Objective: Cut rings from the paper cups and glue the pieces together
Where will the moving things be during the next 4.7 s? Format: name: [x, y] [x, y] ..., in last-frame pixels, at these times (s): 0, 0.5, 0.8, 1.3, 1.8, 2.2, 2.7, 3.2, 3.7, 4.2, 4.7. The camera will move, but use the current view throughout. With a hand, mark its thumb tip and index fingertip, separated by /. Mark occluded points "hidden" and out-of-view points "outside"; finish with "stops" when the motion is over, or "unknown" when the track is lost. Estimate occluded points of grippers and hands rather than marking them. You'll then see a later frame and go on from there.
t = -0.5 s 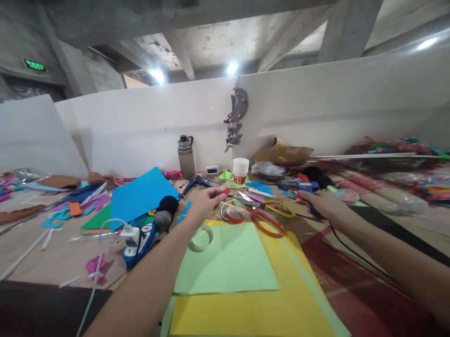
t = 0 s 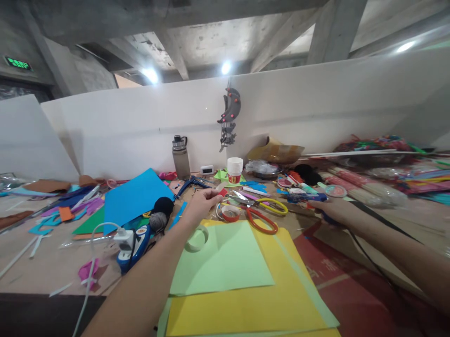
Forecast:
blue hot glue gun: [314, 198] [317, 213] [321, 214] stops
small red paper strip: [224, 193] [223, 192] [224, 191] [230, 197] [232, 199] [232, 203] [232, 205] [232, 206] [232, 202] [232, 203] [234, 196]
left hand: [225, 196]/[222, 198] [225, 194]/[223, 197] [225, 194]/[224, 194] [224, 198]/[221, 199] [228, 202]/[224, 202] [230, 205]/[229, 205] [231, 207]/[230, 207] [235, 207]/[231, 209] [229, 204]/[228, 204] [232, 205]/[231, 206] [232, 199]/[228, 202]
right hand: [304, 198]/[321, 208] [305, 197]/[323, 204] [251, 175]/[246, 175] [237, 191]/[236, 194] [237, 192]/[240, 197] [234, 197]/[241, 200] [231, 200]/[240, 201] [232, 202]/[237, 199] [236, 197]/[230, 185] [234, 199]/[231, 186] [234, 197]/[233, 183]

